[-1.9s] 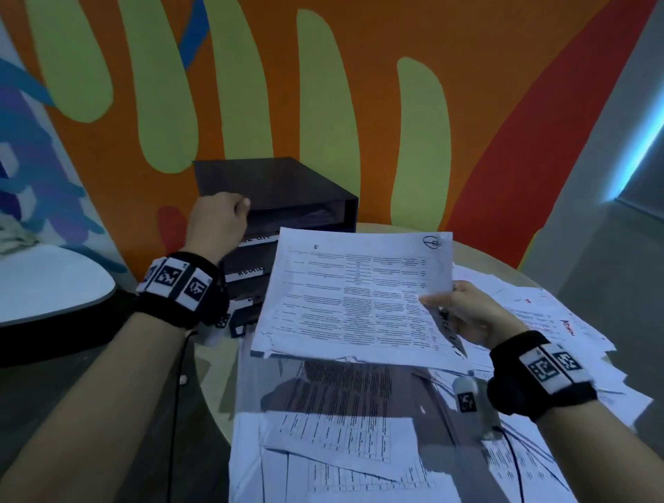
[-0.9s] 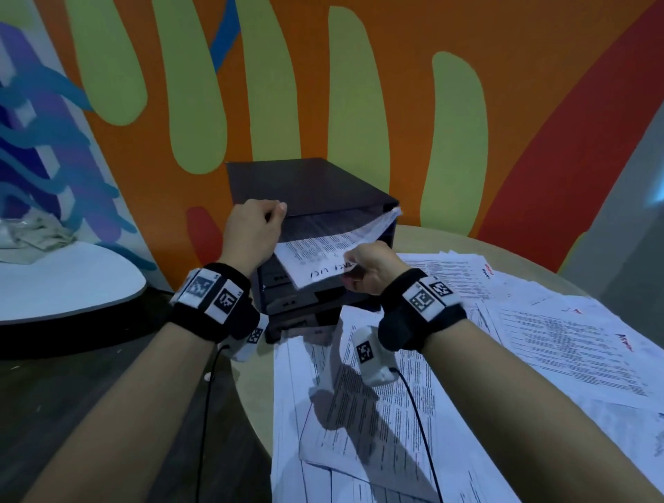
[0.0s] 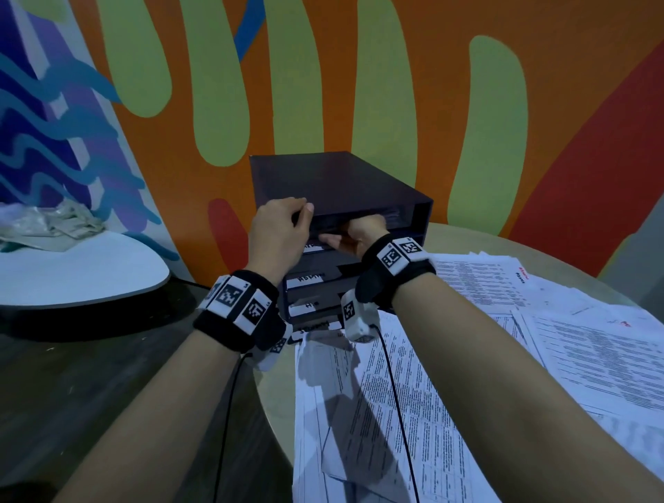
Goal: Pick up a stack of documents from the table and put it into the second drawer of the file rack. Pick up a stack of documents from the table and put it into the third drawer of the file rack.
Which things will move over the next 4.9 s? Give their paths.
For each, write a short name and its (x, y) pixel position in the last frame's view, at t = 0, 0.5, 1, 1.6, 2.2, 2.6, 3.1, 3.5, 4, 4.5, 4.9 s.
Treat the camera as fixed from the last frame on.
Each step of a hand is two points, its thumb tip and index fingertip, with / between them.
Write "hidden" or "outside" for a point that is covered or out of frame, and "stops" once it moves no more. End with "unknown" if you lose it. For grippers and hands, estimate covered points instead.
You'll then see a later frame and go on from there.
stack of documents marked ADMIN: (394, 420) (394, 420) (394, 420) (401, 411) (443, 390) (496, 367) (539, 393) (522, 424) outside outside (661, 466)
left hand: (309, 201)/(304, 198) (395, 251)/(395, 242) (501, 356)/(489, 331) (426, 349)/(430, 317) (445, 301)/(446, 307) (442, 278)/(441, 263) (362, 346)/(369, 335) (417, 326)/(420, 321) (546, 346)/(507, 310) (537, 342)/(511, 294) (466, 359)/(449, 339)
right hand: (351, 231)/(348, 228) (450, 292)/(451, 298) (592, 405)/(648, 402) (583, 408)/(638, 406) (581, 357)/(604, 363) (560, 355)/(556, 352) (598, 388)/(605, 390) (594, 417)/(598, 412) outside outside outside

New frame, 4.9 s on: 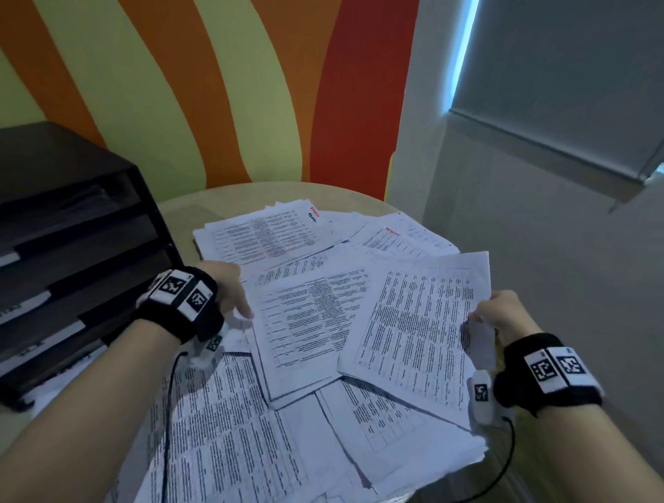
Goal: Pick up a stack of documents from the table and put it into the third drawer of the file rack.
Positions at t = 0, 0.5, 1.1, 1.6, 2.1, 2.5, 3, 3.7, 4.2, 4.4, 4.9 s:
stack of documents marked ADMIN: (417, 330) (435, 339) (414, 330) (325, 283) (260, 306) (264, 315) (263, 315) (281, 306) (266, 314) (265, 313) (262, 308)
left hand: (249, 324)/(228, 311) (338, 312)/(322, 257) (241, 236)/(252, 234) (272, 262)/(273, 266) (216, 298)/(216, 286) (217, 309)/(218, 297) (216, 309)/(220, 298) (219, 274)/(238, 280) (215, 310)/(220, 292) (215, 307)/(221, 288) (211, 303)/(217, 286)
right hand: (485, 321)/(474, 314) (505, 321)/(494, 321) (484, 325)/(471, 318) (391, 279)/(380, 273) (409, 298)/(454, 289) (443, 300)/(440, 302) (486, 260)/(486, 248) (349, 273)/(347, 276) (407, 304)/(459, 293) (404, 309)/(430, 307) (451, 273)/(442, 266)

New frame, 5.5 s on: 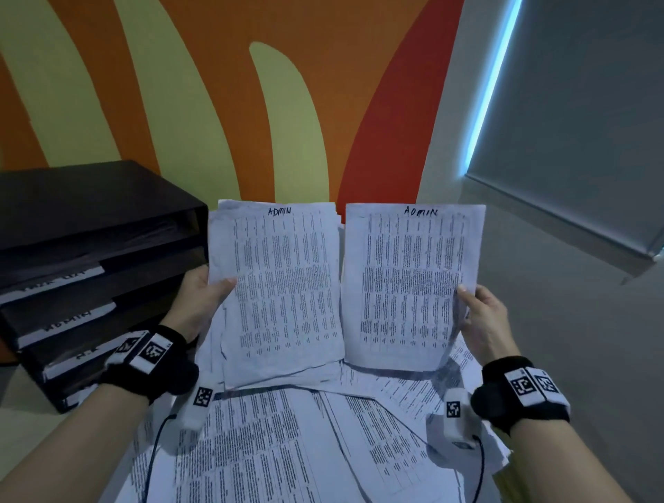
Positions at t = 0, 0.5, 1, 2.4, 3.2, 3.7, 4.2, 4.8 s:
stack of documents marked ADMIN: (278, 292) (275, 283) (313, 307) (310, 344) (284, 299) (316, 315) (275, 306) (253, 336)
left hand: (235, 278)/(240, 268) (238, 272)/(246, 260) (252, 269)/(270, 269) (268, 316)/(279, 304) (241, 268)/(252, 259) (270, 249)/(289, 260) (226, 276)/(233, 264) (204, 304)/(216, 290)
right hand: (460, 288)/(455, 286) (423, 254)/(421, 263) (375, 273)/(384, 283) (428, 329)/(438, 324) (491, 179)/(477, 177) (344, 223)/(345, 223) (401, 242)/(423, 232) (368, 329)/(379, 331)

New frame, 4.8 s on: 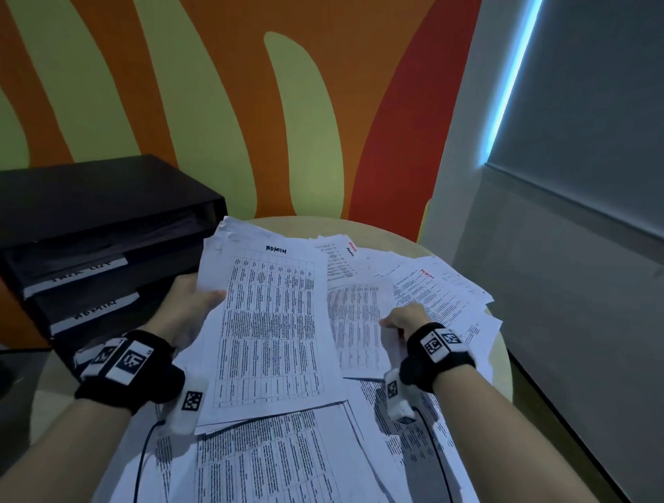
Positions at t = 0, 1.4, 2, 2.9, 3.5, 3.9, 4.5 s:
stack of documents marked ADMIN: (270, 327) (308, 311) (295, 293) (292, 269) (268, 324) (256, 320) (232, 334)
left hand: (222, 295)/(233, 281) (259, 267)/(271, 273) (272, 251)/(268, 233) (226, 260)/(203, 225) (238, 297)/(233, 278) (225, 318)/(224, 303) (94, 237)/(71, 199)
right hand: (384, 321)/(395, 324) (356, 305)/(363, 304) (350, 258)/(367, 236) (385, 248)/(386, 247) (351, 294)/(353, 289) (334, 333)/(332, 297) (324, 322)/(323, 313)

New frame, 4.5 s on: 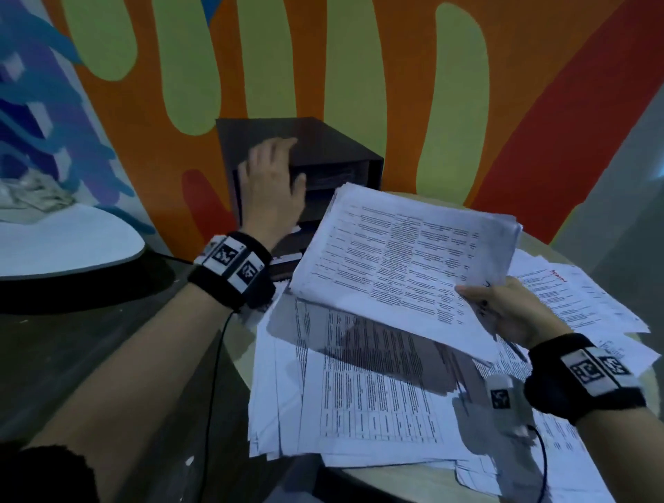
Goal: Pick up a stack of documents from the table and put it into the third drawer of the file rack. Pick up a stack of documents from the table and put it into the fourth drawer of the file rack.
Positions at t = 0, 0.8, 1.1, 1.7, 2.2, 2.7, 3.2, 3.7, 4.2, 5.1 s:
stack of documents marked ADMIN: (403, 264) (321, 234) (304, 222) (307, 203) (306, 211) stops
thin stack of printed sheets: (379, 379) (379, 379) (379, 379) (379, 379) (379, 379) (379, 379) (378, 359) (407, 334) (471, 361) (442, 360)
left hand: (299, 171)/(291, 139) (255, 172)/(263, 160) (254, 174)/(262, 161) (255, 179)/(263, 161) (267, 180)/(265, 160) (328, 298)/(319, 279) (332, 273)/(333, 273) (347, 271)/(345, 273) (344, 302)/(339, 300) (405, 283)/(403, 272)
right hand: (457, 289)/(456, 281) (340, 255)/(347, 249) (317, 236)/(317, 234) (303, 218)/(298, 223) (427, 254)/(430, 264) (438, 334)/(474, 319) (432, 299)/(447, 311) (468, 282)/(466, 280) (554, 324)/(543, 322) (506, 299)/(518, 307)

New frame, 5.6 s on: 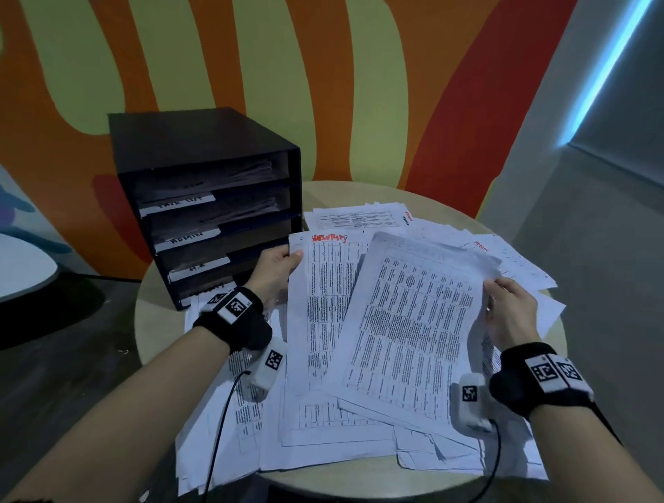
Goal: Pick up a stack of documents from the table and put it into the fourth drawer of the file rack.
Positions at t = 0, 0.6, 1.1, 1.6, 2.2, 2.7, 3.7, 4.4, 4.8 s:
thin stack of printed sheets: (415, 332) (342, 301) (316, 240) (320, 240) (295, 308) (253, 291) (224, 259) (212, 271) (212, 271)
left hand: (300, 253)/(309, 253) (306, 213)/(323, 225) (307, 202)/(301, 185) (305, 204)/(327, 201) (167, 183)/(158, 158) (162, 191)/(158, 160) (163, 199)/(160, 162) (197, 207)/(188, 171) (290, 288)/(287, 266)
right hand: (484, 285)/(488, 284) (418, 235)/(412, 240) (387, 188)/(397, 175) (378, 204)/(382, 178) (387, 290)/(400, 281) (326, 313)/(320, 302) (229, 276)/(229, 275) (341, 264)/(348, 260) (380, 330)/(397, 306)

